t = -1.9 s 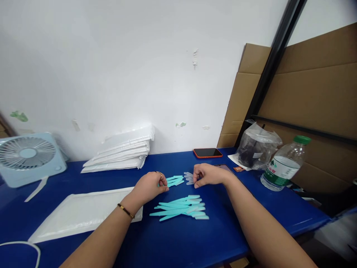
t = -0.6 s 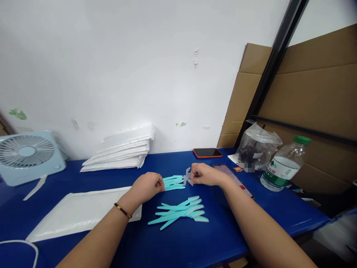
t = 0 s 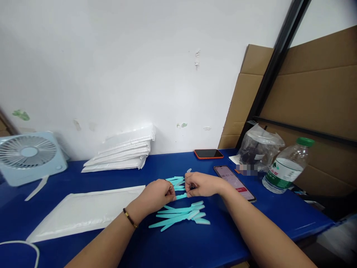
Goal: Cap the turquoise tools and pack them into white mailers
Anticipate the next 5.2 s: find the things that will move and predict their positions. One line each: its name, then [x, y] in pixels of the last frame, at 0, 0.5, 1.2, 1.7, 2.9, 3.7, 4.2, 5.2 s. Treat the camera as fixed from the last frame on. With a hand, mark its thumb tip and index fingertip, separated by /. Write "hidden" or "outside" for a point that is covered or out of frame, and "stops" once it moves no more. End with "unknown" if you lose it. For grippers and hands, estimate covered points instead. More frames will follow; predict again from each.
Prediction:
turquoise eyebrow razor: [176, 221] [176, 221] [176, 221] [176, 221] [176, 221] [180, 195] [171, 168] [172, 167]
clear plastic cap: hidden hidden hidden hidden hidden hidden [194, 164] [185, 165]
left hand: [173, 197]/[172, 200] [180, 201]/[176, 203] [170, 194]/[169, 196] [167, 188]/[164, 188] [178, 208]/[175, 204] [176, 201]/[172, 203] [168, 174]/[170, 181] [169, 173]/[169, 165]
right hand: [190, 196]/[189, 195] [197, 206]/[195, 201] [192, 189]/[194, 185] [193, 185]/[196, 182] [200, 208]/[198, 201] [194, 187]/[189, 183] [198, 164]/[195, 164] [185, 164]/[184, 164]

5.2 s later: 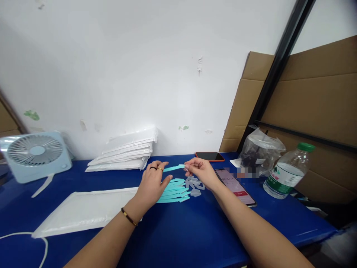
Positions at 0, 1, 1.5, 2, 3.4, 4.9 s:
left hand: [170, 174]/[170, 167] [174, 184]/[171, 179] [173, 183]/[171, 178] [173, 183]/[172, 177] [163, 175]/[161, 179] [165, 189]/[163, 190]
right hand: [186, 166]/[185, 166] [186, 175]/[185, 172] [187, 176]/[188, 175] [183, 170]/[182, 169] [190, 174]/[191, 172] [190, 186]/[186, 185]

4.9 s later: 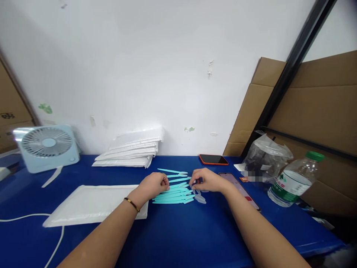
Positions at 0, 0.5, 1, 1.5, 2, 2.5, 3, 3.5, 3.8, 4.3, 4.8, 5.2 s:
turquoise eyebrow razor: hidden hidden hidden hidden hidden hidden [176, 186] [180, 175] [180, 176] [179, 176] [178, 174] hidden
left hand: [169, 188]/[167, 189] [169, 183]/[166, 185] [169, 178]/[166, 180] [167, 177]/[165, 179] [168, 178]/[166, 180] [168, 183]/[168, 181] [167, 186]/[165, 188] [169, 175]/[168, 179] [169, 175]/[168, 179] [170, 175]/[168, 178] [169, 182]/[168, 176] [169, 184]/[167, 186]
right hand: [194, 187]/[190, 186] [198, 185]/[190, 180] [194, 180]/[185, 172] [194, 180]/[185, 172] [193, 180]/[184, 173] [194, 176]/[187, 172] [206, 186]/[206, 184] [197, 173]/[197, 175] [194, 172]/[195, 175] [191, 173]/[191, 175] [197, 185]/[194, 182] [195, 178]/[191, 176]

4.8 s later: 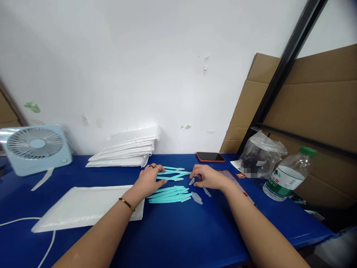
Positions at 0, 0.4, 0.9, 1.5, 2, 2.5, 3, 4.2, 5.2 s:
turquoise eyebrow razor: hidden hidden hidden hidden [174, 188] [176, 175] [176, 178] hidden hidden
clear plastic cap: hidden [192, 174] [186, 170] [183, 174] hidden hidden hidden hidden hidden
left hand: [166, 181]/[165, 175] [166, 183]/[164, 185] [169, 178]/[165, 180] [168, 178]/[167, 177] [165, 186]/[165, 188] [166, 177]/[166, 179] [171, 182]/[171, 178] [167, 178]/[168, 180] [169, 190]/[172, 186]
right hand: [194, 182]/[191, 180] [192, 176]/[188, 174] [189, 167]/[188, 166] [187, 171]/[187, 170] [201, 176]/[200, 175] [189, 173]/[187, 172] [185, 177]/[184, 175] [188, 179]/[187, 176] [199, 182]/[193, 178]

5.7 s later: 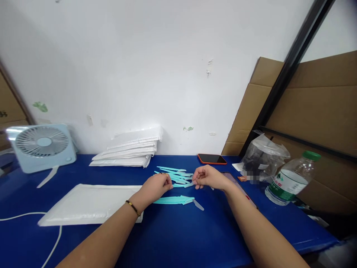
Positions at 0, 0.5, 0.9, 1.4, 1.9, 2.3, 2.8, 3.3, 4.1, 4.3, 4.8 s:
turquoise eyebrow razor: [180, 185] [182, 177] [179, 178] hidden hidden hidden hidden hidden hidden hidden hidden
turquoise eyebrow razor: hidden [173, 199] [173, 199] [179, 198] [177, 183] [179, 176] [179, 176] [179, 177] hidden hidden hidden
turquoise eyebrow razor: hidden hidden hidden hidden [175, 195] [175, 195] [175, 195] [175, 195] [179, 194] [179, 194] [178, 176]
clear plastic cap: [195, 181] [193, 176] [186, 179] hidden hidden hidden hidden hidden hidden hidden hidden
clear plastic cap: [199, 205] [199, 205] [199, 205] [197, 204] [195, 185] [192, 176] [190, 175] [191, 175] hidden hidden hidden
clear plastic cap: hidden hidden hidden hidden hidden hidden hidden hidden [211, 186] [211, 186] [195, 176]
left hand: [172, 186]/[170, 188] [174, 178]/[170, 180] [175, 180]/[172, 182] [174, 203]/[171, 196] [173, 184]/[170, 189] [171, 177]/[170, 186] [171, 176]/[170, 187] [170, 177]/[171, 187] [173, 198]/[170, 195] [172, 196]/[170, 196] [170, 177]/[167, 182]
right hand: [193, 184]/[194, 182] [192, 172]/[192, 174] [185, 176]/[186, 179] [199, 207]/[200, 201] [198, 189]/[200, 188] [197, 176]/[199, 179] [196, 176]/[197, 180] [198, 176]/[197, 179] [204, 176]/[202, 177] [211, 182]/[211, 181] [197, 173]/[196, 173]

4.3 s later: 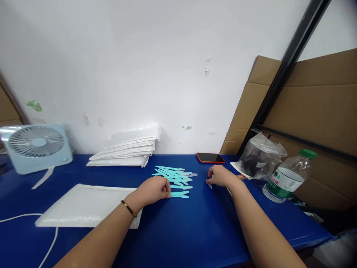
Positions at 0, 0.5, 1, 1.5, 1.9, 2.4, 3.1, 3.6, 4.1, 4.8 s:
turquoise eyebrow razor: [178, 194] [177, 175] [176, 174] [176, 175] [177, 176] hidden hidden hidden hidden hidden
turquoise eyebrow razor: [177, 197] [177, 197] [177, 197] [177, 197] [177, 197] [176, 196] [180, 180] [178, 176] stops
clear plastic cap: [209, 185] [193, 175] [188, 172] [186, 174] [188, 176] hidden hidden hidden hidden hidden
clear plastic cap: hidden hidden hidden hidden hidden hidden [194, 173] [190, 173] [191, 172] [185, 177]
left hand: [170, 195]/[169, 195] [168, 176]/[166, 181] [168, 174]/[165, 179] [169, 174]/[166, 179] [171, 184]/[169, 179] [169, 195]/[166, 195] [172, 182]/[170, 184] [171, 178]/[167, 180] [172, 179]/[168, 180] [173, 180]/[170, 182]
right hand: [209, 181]/[210, 179] [196, 172]/[194, 172] [190, 175]/[191, 172] [188, 177]/[190, 175] [187, 176]/[186, 175] [191, 189]/[188, 188] [197, 176]/[196, 176] [193, 172]/[191, 173] [193, 172]/[192, 173] [186, 179]/[184, 179]

